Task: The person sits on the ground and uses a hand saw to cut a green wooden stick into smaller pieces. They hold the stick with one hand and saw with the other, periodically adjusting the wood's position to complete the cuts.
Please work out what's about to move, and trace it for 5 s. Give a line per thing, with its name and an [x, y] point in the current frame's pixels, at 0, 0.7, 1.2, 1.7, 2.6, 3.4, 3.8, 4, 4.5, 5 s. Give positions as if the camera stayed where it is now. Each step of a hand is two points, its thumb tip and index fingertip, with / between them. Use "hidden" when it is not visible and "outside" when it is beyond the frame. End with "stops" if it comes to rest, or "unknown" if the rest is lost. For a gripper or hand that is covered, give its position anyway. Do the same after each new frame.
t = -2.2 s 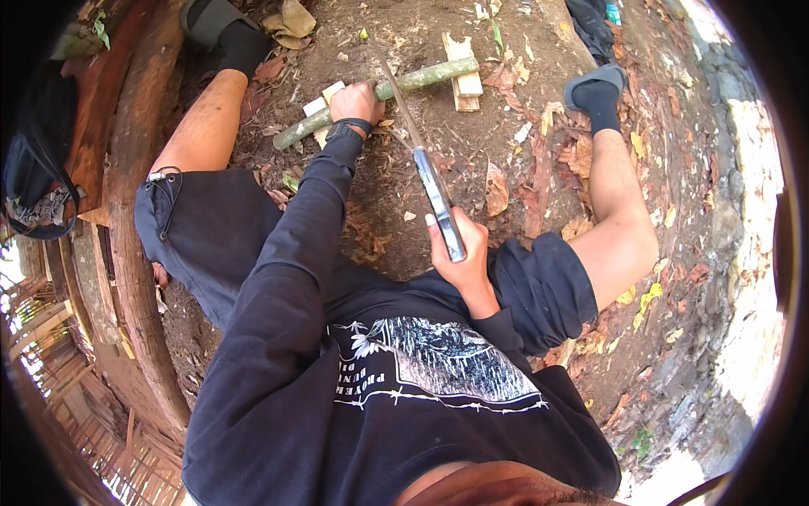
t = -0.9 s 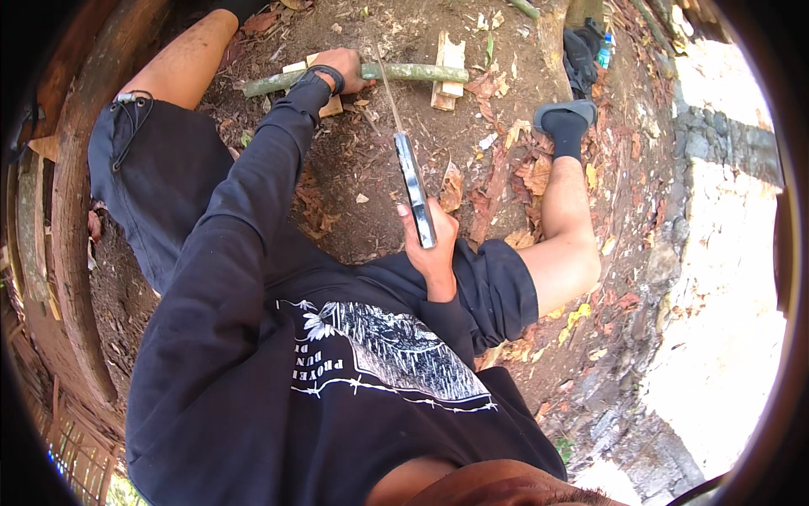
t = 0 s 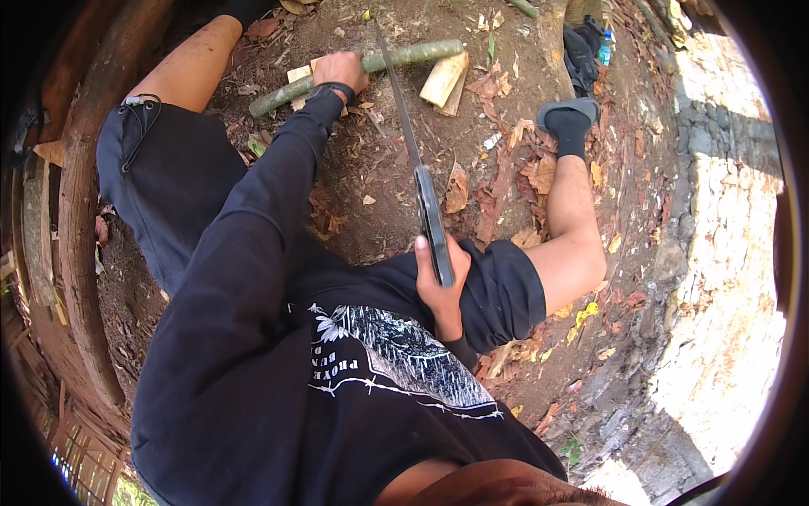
hand saw with black handle: [418, 164] [509, 122] [491, 137] [517, 170] stops
long green wooden stick: [356, 67] [348, 27] outside [374, 38] [402, 7] [416, 69] [423, 83] [431, 51] [383, 22] [363, 65]
short green stick piece: hidden hidden hidden hidden [562, 116] [574, 133] [557, 129] [526, 100] [446, 145] [471, 109]
left hand: [359, 71]/[356, 63] [355, 35]/[339, 23] [411, 4]/outside [389, 56]/[404, 33] [435, 33]/[407, 26] [437, 103]/[433, 86] [445, 105]/[430, 93] [438, 70]/[433, 34] outside outside
right hand: [419, 236]/[425, 245] [481, 187]/[481, 203] [428, 199]/[447, 186] [502, 125]/[539, 87] [509, 119]/[526, 98] [488, 124]/[512, 100] [482, 126]/[508, 101] [476, 110]/[501, 93] [451, 133]/[444, 133] [476, 100]/[471, 100]

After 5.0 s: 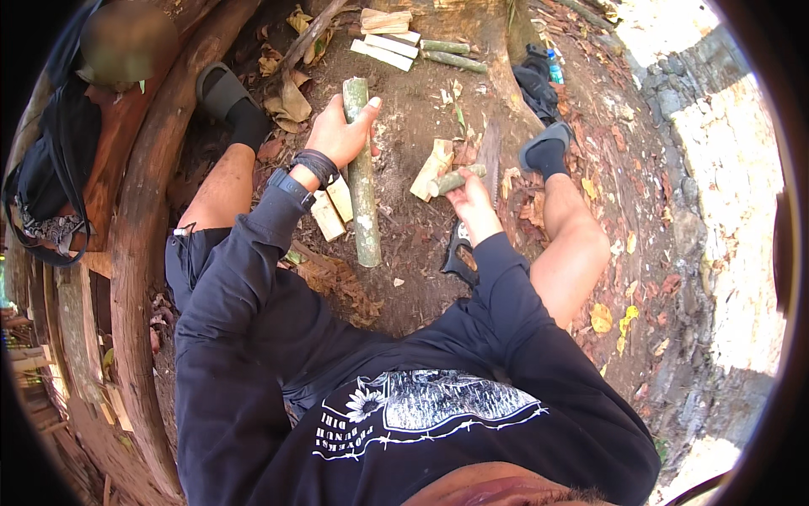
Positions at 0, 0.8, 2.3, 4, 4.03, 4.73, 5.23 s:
long green wooden stick: [362, 173] [352, 136] [338, 128] [321, 115] [317, 116] [305, 94] [288, 79]
short green stick piece: [456, 180] [443, 75] stops
pale split wood block: [326, 215] [326, 215] [326, 215] [329, 168] [328, 169] [347, 172] [353, 165]
tan split wood block: [448, 181] [448, 181] [448, 153] [415, 173] stops
left hand: [381, 100]/[362, 112] [309, 96]/[303, 110] [317, 67]/[313, 79] [274, 56]/[284, 70] [275, 54]/[284, 68] [265, 37]/[279, 53] [250, 20]/[265, 38]
right hand: [461, 169]/[457, 169] [452, 126]/[451, 121] [433, 169]/[447, 158] [327, 209]/[333, 182] [333, 207]/[336, 181] [343, 196]/[343, 178] [331, 182]/[340, 169]

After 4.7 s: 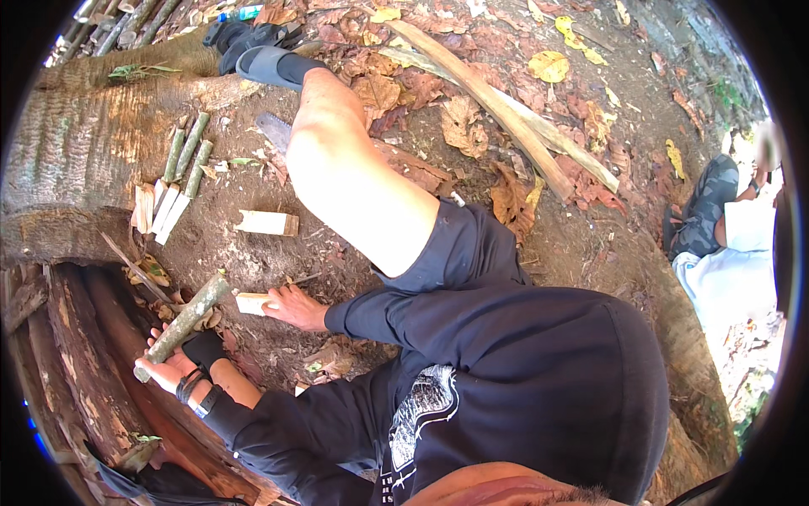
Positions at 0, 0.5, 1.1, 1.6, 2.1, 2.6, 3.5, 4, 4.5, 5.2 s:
long green wooden stick: [183, 325] [170, 335] [214, 282] [216, 273] [193, 285] [186, 288] [185, 293] [196, 299] [193, 290] [193, 296]
left hand: [135, 354]/[149, 342] [123, 364]/[137, 350] [197, 326]/[191, 311] [229, 311]/[213, 293] [215, 296]/[192, 279] [213, 308]/[186, 290] [204, 311]/[190, 297] [214, 312]/[198, 297] [211, 306]/[190, 290] [211, 309]/[199, 296]
right hand: [279, 309]/[264, 303] [261, 320]/[253, 307] [240, 289]/[238, 273] [235, 280]/[231, 255] [175, 259]/[160, 235] [191, 279]/[185, 266] [194, 285]/[186, 272] [202, 293]/[193, 274] [197, 284]/[184, 264] [197, 288]/[185, 272]

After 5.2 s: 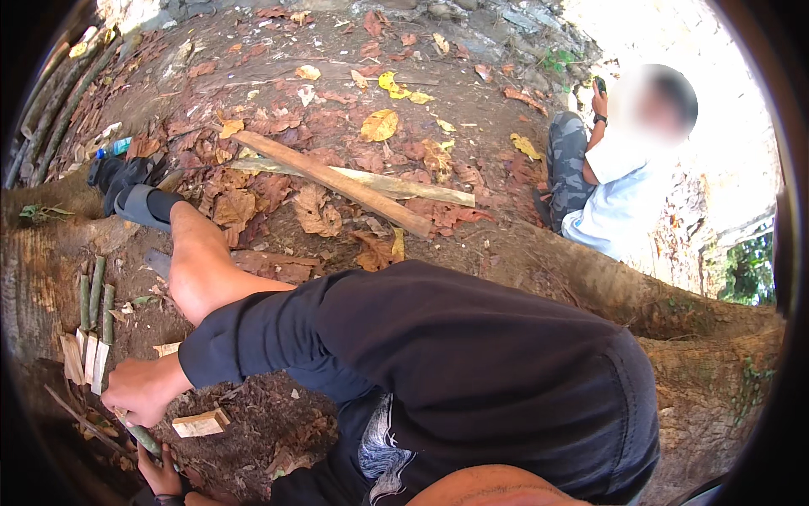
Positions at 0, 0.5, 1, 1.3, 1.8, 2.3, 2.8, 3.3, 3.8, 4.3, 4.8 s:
long green wooden stick: [140, 434] [138, 431] [138, 431] [138, 429] [134, 394] [126, 386] [125, 382] [131, 430] [139, 448] [123, 415] [124, 415]
left hand: [162, 446]/[147, 436] [155, 443]/[149, 434] [162, 446]/[147, 432] [164, 448]/[147, 436] [163, 417]/[141, 406] [146, 412]/[124, 401] [148, 420]/[122, 407] [147, 444]/[123, 436] [147, 444]/[132, 441] [143, 447]/[122, 443] [144, 444]/[121, 441]

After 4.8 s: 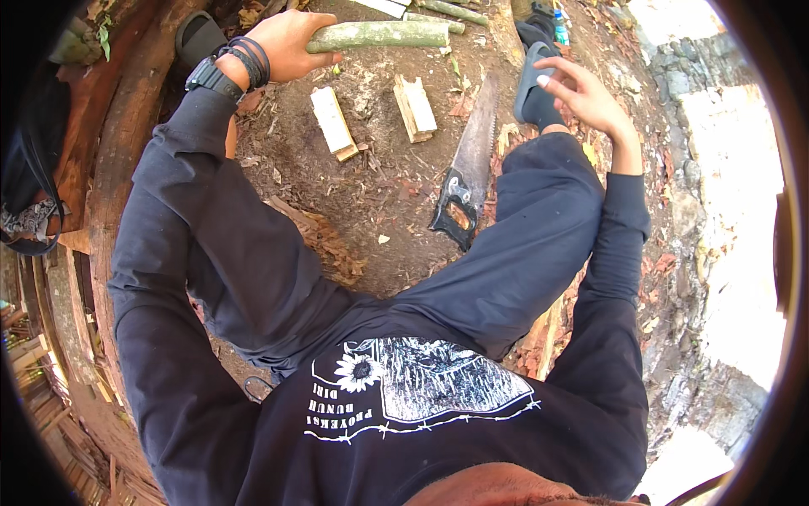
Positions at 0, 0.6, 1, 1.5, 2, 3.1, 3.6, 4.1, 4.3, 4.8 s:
hand saw with black handle: [470, 164] [470, 164] [470, 164] [470, 160] [524, 157] [445, 182] [418, 141] [415, 120] [423, 146] [418, 132]
long green wooden stick: [375, 34] [395, 70] [394, 109] stops
left hand: [338, 53]/[332, 19] [390, 90]/[367, 76] [390, 119]/[377, 107] [384, 117]/[373, 110] [383, 117]/[375, 111] [376, 115]/[368, 111] [376, 114]/[370, 112] stops
right hand: [544, 82]/[539, 68] [450, 185]/[448, 165] [444, 187]/[447, 169] [436, 238]/[453, 218] [523, 196]/[529, 200] [464, 247]/[466, 254] [432, 207]/[433, 211] [430, 184]/[434, 198] [440, 211]/[445, 224] [432, 200]/[437, 213]

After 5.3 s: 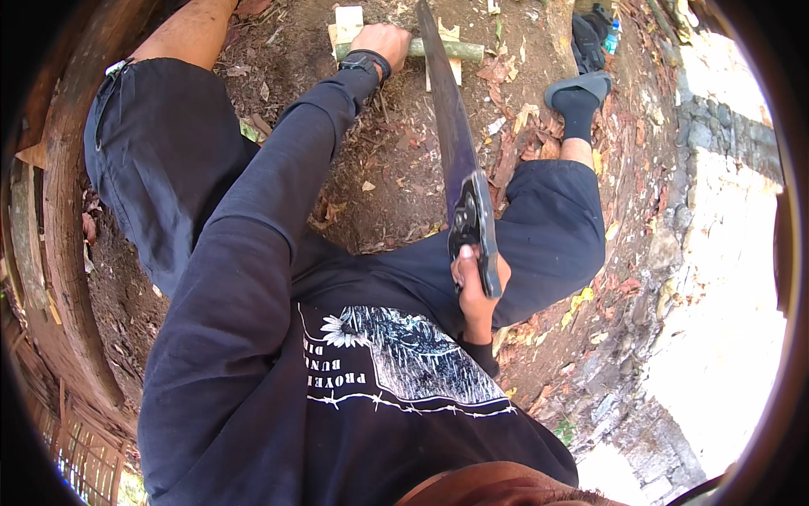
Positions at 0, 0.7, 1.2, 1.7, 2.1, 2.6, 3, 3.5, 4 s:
hand saw with black handle: [459, 158] [460, 161] [458, 146] [447, 66] [466, 194] [450, 106] [456, 142] [464, 180] [445, 81]
right hand: [461, 243]/[461, 253] [462, 250]/[462, 260] [461, 236]/[463, 247] [444, 138]/[445, 152] [466, 278]/[468, 286] [450, 184]/[451, 201] [459, 226]/[461, 235] [464, 264]/[467, 272] [441, 151]/[442, 168]

